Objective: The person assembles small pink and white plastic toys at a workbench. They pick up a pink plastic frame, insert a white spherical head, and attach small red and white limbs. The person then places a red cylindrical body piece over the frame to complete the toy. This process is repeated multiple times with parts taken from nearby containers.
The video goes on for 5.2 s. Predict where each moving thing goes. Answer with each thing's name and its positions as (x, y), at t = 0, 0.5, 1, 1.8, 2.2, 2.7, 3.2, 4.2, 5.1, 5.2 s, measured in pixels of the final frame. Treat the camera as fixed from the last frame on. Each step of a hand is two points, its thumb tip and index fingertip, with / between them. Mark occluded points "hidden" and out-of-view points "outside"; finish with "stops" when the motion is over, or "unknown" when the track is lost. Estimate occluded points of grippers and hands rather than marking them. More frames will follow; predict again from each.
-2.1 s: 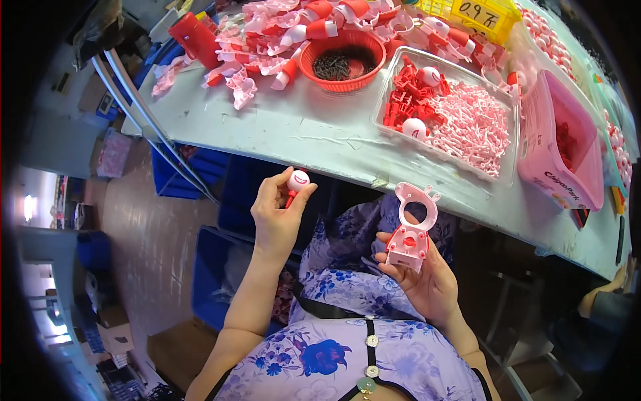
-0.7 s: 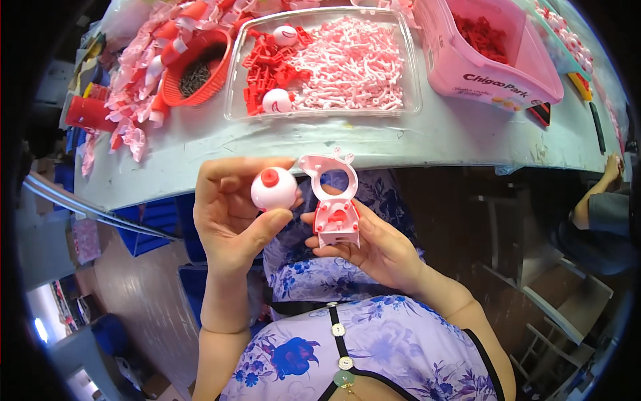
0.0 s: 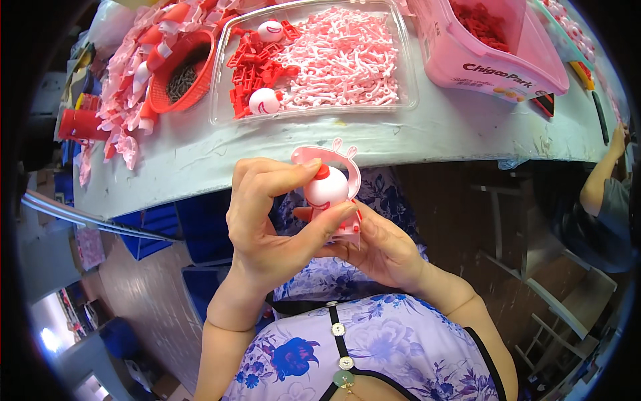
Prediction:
pink and red pig toy front shell: (338, 200) (335, 201) (333, 206) (346, 181) (364, 179) (367, 180) (366, 171) (367, 176) (384, 175) (384, 174)
white ball head with red stem: (325, 187) (322, 185) (324, 190) (343, 158) (361, 156) (368, 158) (365, 147) (367, 151) (385, 151) (384, 152)
small pale pink toy arm: hidden hidden hidden hidden hidden hidden (306, 70) (348, 178) stops
left hand: (340, 205)/(316, 170) (329, 198)/(312, 169) (327, 204)/(312, 176) (330, 209)/(333, 184) (347, 208)/(359, 196) (324, 85)/(321, 77) (303, 78)/(303, 66) (342, 179)/(328, 174) (325, 92)/(321, 81) (327, 89)/(321, 79)
right hand: (362, 214)/(320, 190) (357, 218)/(321, 186) (356, 227)/(320, 203) (377, 193)/(334, 178) (395, 194)/(353, 176) (400, 197)/(356, 176) (398, 187)/(354, 165) (407, 194)/(351, 168) (424, 194)/(366, 167) (422, 194)/(367, 168)

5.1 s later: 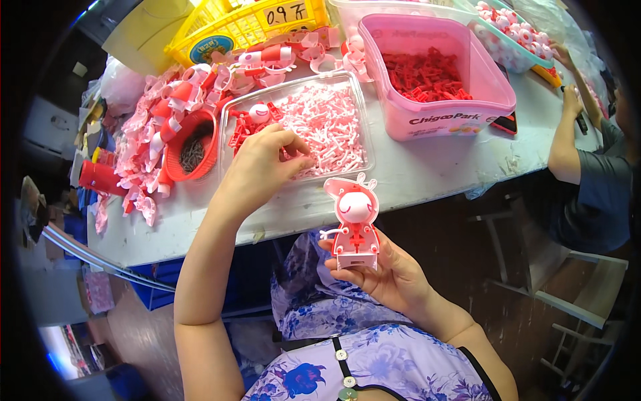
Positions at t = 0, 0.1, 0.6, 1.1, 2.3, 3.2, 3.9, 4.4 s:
pink and red pig toy front shell: (356, 226) (356, 225) (343, 227) (336, 227) (336, 223) (352, 214) (354, 226) (341, 230)
white ball head with red stem: (355, 207) (354, 207) (340, 209) (333, 210) (330, 205) (350, 194) (356, 206) (342, 210)
small pale pink toy arm: (330, 233) (331, 232) (320, 234) (312, 236) hidden (326, 219) (330, 227) (318, 231)
small pale pink toy arm: hidden hidden (285, 126) (274, 142) (356, 228) (377, 218) (379, 236) (366, 237)
left hand: (306, 163)/(302, 154) (307, 160)/(303, 152) (277, 137)/(284, 128) (265, 149)/(269, 139) (337, 239)/(337, 223) (185, 157)/(186, 148) (202, 141)/(198, 137) (202, 130)/(202, 130)
right hand: (387, 236)/(343, 221) (386, 237)/(344, 221) (373, 238)/(334, 225) (363, 238)/(327, 226) (361, 234)/(326, 223) (378, 221)/(336, 215) (376, 247)/(335, 227) (363, 248)/(325, 229)

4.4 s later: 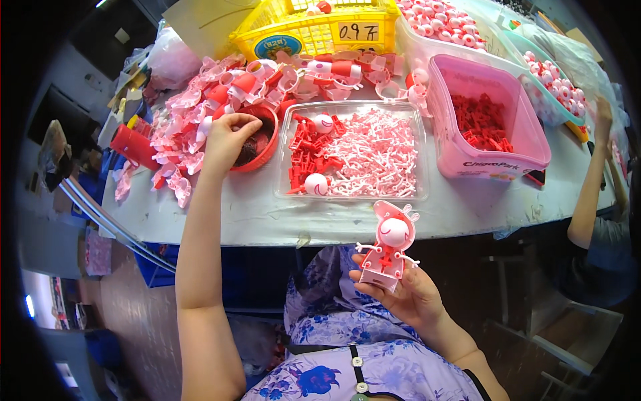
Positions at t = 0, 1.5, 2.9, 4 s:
pink and red pig toy front shell: (388, 250) (390, 232) (394, 235) (388, 243)
white ball head with red stem: (393, 232) (396, 215) (402, 219) (396, 226)
small pale pink toy arm: (367, 247) (366, 242) (371, 228) (366, 236)
small pale pink toy arm: (410, 260) (408, 246) (412, 250) (409, 256)
small dark metal spring: (259, 123) (388, 243) (385, 250) (382, 258)
left hand: (257, 125)/(256, 124) (371, 241)/(373, 227) (319, 168)/(319, 162) (216, 173)/(203, 167)
right hand: (408, 269)/(370, 246) (404, 255)/(371, 228) (409, 260)/(373, 228) (403, 268)/(369, 234)

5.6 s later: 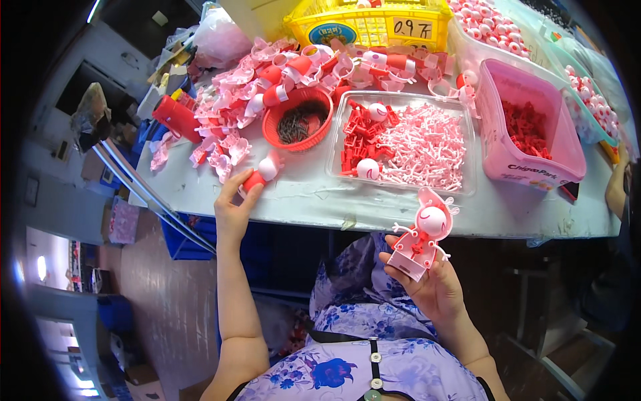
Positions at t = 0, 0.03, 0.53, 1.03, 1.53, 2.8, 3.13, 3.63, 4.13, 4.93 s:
pink and red pig toy front shell: (423, 237) (423, 237) (405, 227) (368, 195) (356, 187) (366, 183) (374, 189) (390, 211) (390, 315) (389, 330)
white ball head with red stem: (432, 221) (431, 221) (415, 210) (380, 179) (359, 171) (365, 166) hidden hidden hidden hidden
small pale pink toy arm: (402, 229) (402, 229) (384, 218) (351, 180) hidden hidden hidden hidden hidden hidden
small pale pink toy arm: (442, 252) (441, 252) (423, 243) (375, 217) (342, 208) (351, 202) (361, 206) (382, 229) (382, 309) (384, 326)
small dark metal spring: (415, 252) (415, 252) (397, 244) hidden hidden hidden hidden hidden hidden hidden
pink and red pig toy back shell: (261, 174) (262, 175) (254, 176) (330, 186) (322, 163) (344, 170) (362, 178) (383, 201) (388, 307) (388, 326)
left hand: (258, 188)/(250, 172) (260, 189)/(250, 172) (258, 193)/(241, 172) (329, 242)/(293, 177) (308, 217)/(288, 157) (325, 206)/(310, 161) (345, 207)/(330, 167) (380, 232)/(379, 191) (382, 328)/(386, 298) (377, 347)/(381, 315)
right hand: (437, 261)/(405, 230) (437, 261)/(405, 230) (413, 254)/(386, 217) (361, 228)/(356, 184) (335, 224)/(352, 173) (341, 221)/(357, 173) (351, 221)/(364, 177) (363, 240)/(372, 189) (399, 324)/(399, 293) (386, 342)/(390, 317)

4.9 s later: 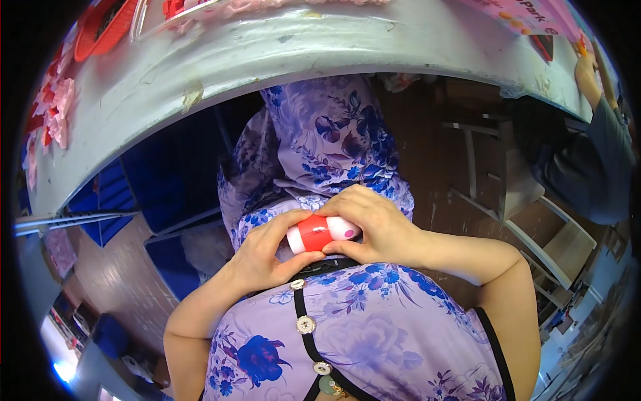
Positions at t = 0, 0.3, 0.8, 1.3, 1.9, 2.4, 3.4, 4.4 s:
pink and red pig toy front shell: (327, 234) (319, 213) (353, 156) (354, 165) (327, 210) (322, 230) (318, 217) (557, 64)
small pale pink toy arm: hidden hidden (325, 150) (326, 162) (326, 201) (326, 228) hidden (543, 45)
small pale pink toy arm: (319, 230) (305, 199) (377, 171) (375, 175) hidden hidden hidden (563, 84)
pink and red pig toy back shell: (324, 222) (316, 202) hidden hidden (326, 200) (323, 216) (320, 205) hidden
left hand: (321, 261)/(309, 216) (309, 236)/(300, 194) (337, 184)/(333, 157) (350, 199)/(342, 161) (312, 230)/(317, 183) (319, 243)/(320, 207) (303, 230)/(303, 203) unknown
right hand: (330, 251)/(323, 215) (336, 213)/(324, 158) (399, 121)/(358, 112) (382, 135)/(352, 122) (314, 215)/(315, 191) (334, 250)/(329, 201) (333, 243)/(331, 197) (564, 96)/(552, 64)

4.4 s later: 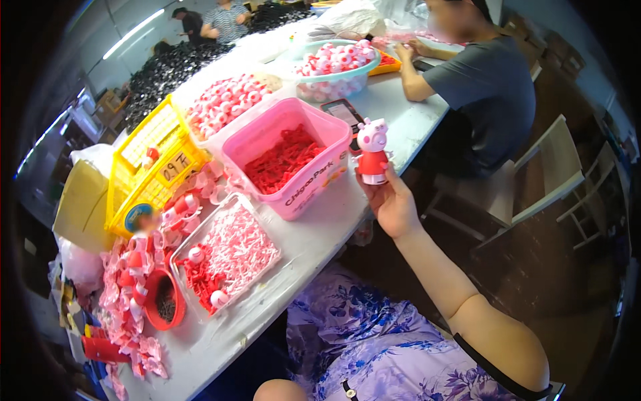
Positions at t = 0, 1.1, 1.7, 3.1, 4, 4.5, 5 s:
pink and red pig toy front shell: (373, 152) (370, 162) (375, 162) (378, 129) (158, 132) hidden hidden
small pale pink toy arm: (357, 158) (355, 169) (358, 168) (360, 141) hidden hidden hidden
right hand: (393, 164)/(375, 153) (391, 172)/(366, 162) (394, 173)/(370, 162) (398, 143)/(375, 131) (157, 141)/(167, 125) (150, 187)/(142, 183) (302, 270)/(285, 265)

